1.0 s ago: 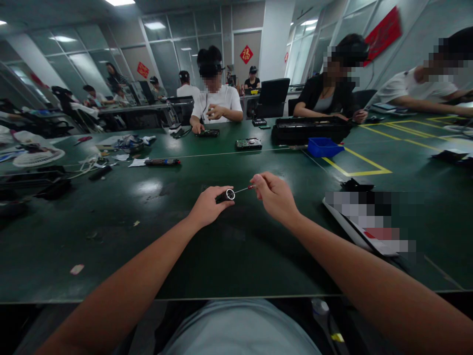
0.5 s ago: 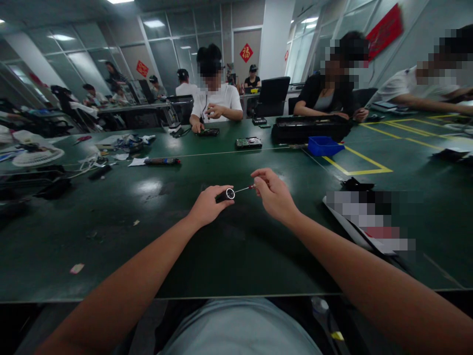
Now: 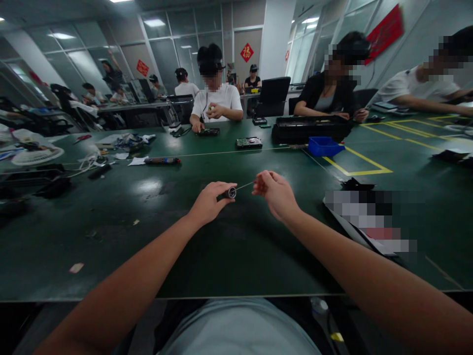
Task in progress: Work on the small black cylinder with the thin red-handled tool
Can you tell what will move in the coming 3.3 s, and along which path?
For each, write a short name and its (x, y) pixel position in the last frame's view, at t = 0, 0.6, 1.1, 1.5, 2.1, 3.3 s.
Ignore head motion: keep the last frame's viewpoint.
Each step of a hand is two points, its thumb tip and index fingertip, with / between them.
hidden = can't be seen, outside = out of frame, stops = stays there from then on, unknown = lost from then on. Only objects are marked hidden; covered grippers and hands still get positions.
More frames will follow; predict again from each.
small black cylinder with silver rim: (227, 194) (227, 194) (226, 196) (226, 196) (226, 198) (242, 200)
left hand: (232, 200)/(237, 186) (233, 201)/(234, 186) (232, 202)/(234, 188) (232, 202)/(234, 189) (232, 203)/(236, 191) (248, 204)/(248, 198)
right hand: (261, 170)/(258, 177) (260, 171)/(257, 176) (252, 177)/(254, 183) (255, 177)/(253, 178) (263, 169)/(260, 177) (262, 169)/(262, 177)

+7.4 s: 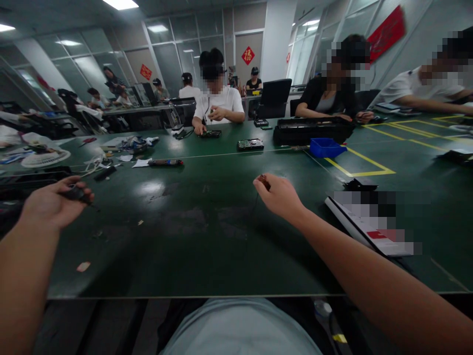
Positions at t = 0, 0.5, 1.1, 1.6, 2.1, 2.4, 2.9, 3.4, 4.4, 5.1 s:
small black cylinder with silver rim: (75, 193) (202, 180) (233, 199) (231, 195) stops
thin red-handled tool: (258, 195) (256, 184) (256, 185) (253, 184) (251, 186) (248, 188) (251, 188) (251, 185) stops
left hand: (73, 191)/(78, 181) (207, 187)/(210, 168) (238, 205)/(240, 188) (237, 200)/(238, 185) stops
right hand: (255, 181)/(257, 188) (259, 177)/(258, 175) (264, 173)/(261, 175) (259, 177)/(256, 177) (253, 179)/(263, 190) (252, 185)/(254, 187) (257, 178)/(251, 180) (257, 178)/(255, 176) (266, 169)/(262, 176) (260, 173)/(257, 179)

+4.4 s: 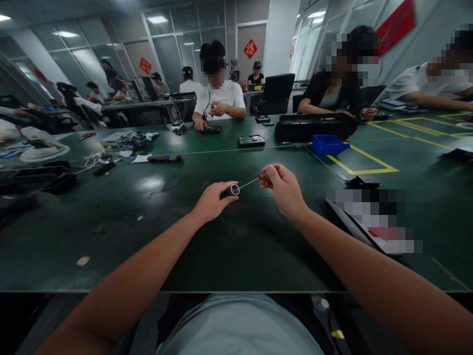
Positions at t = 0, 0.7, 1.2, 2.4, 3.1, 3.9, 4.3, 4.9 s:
small black cylinder with silver rim: (230, 191) (230, 191) (229, 192) (230, 193) (226, 187) (230, 215) (229, 216) (225, 200)
thin red-handled tool: (255, 179) (254, 180) (251, 183) (252, 181) (254, 183) (256, 190) stops
small round metal insert: (235, 189) (235, 189) (234, 190) (236, 192) (232, 222) hidden hidden hidden
left hand: (236, 197)/(239, 183) (237, 197)/(238, 183) (236, 198)/(238, 183) (236, 199)/(238, 186) (232, 192)/(232, 182) (237, 227)/(240, 219) (234, 229)/(236, 221) (236, 207)/(236, 202)
right hand: (267, 165)/(263, 172) (261, 170)/(258, 176) (254, 175)/(260, 185) (257, 173)/(254, 178) (264, 169)/(261, 175) (255, 176)/(257, 182) stops

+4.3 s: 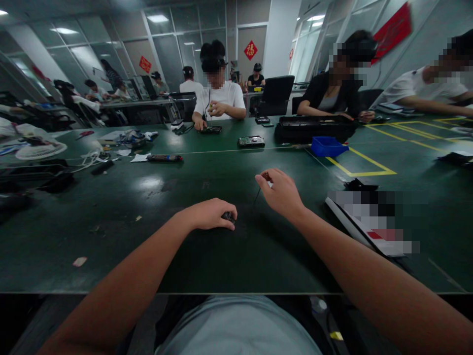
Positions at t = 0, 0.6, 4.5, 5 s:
small black cylinder with silver rim: (228, 217) (225, 200) hidden (184, 168)
left hand: (234, 230)/(235, 222) (236, 208)/(236, 203) unknown

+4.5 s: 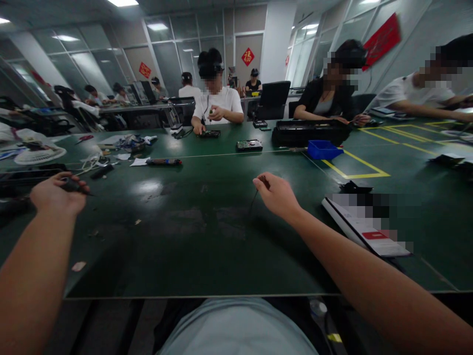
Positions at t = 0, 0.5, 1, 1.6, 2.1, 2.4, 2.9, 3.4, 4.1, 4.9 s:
small black cylinder with silver rim: hidden (183, 172) (236, 201) (225, 195) (228, 195) stops
thin red-handled tool: (256, 195) (256, 195) (254, 193) (252, 190) (250, 186) (247, 189) (247, 188) (249, 189) (250, 185) (252, 185)
right hand: (255, 179)/(255, 186) (255, 180)/(257, 187) (254, 181)/(256, 188) (258, 175)/(256, 182) (255, 176)/(253, 182) (251, 180)/(259, 192) (251, 187)/(247, 185) (256, 180)/(249, 179) (259, 175)/(255, 180) (262, 172)/(258, 178)

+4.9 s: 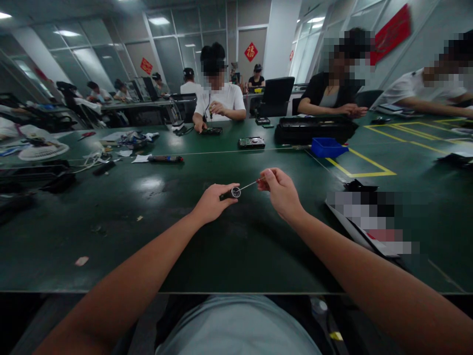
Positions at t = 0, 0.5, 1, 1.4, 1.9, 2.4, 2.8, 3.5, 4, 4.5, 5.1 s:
right hand: (264, 169)/(261, 175) (256, 176)/(257, 185) (257, 177)/(253, 183) (260, 176)/(253, 179) (265, 169)/(261, 177) (264, 170)/(261, 175) (258, 174)/(258, 182) (256, 179)/(252, 179) (259, 174)/(256, 177) (265, 170)/(263, 177) (261, 173)/(259, 178)

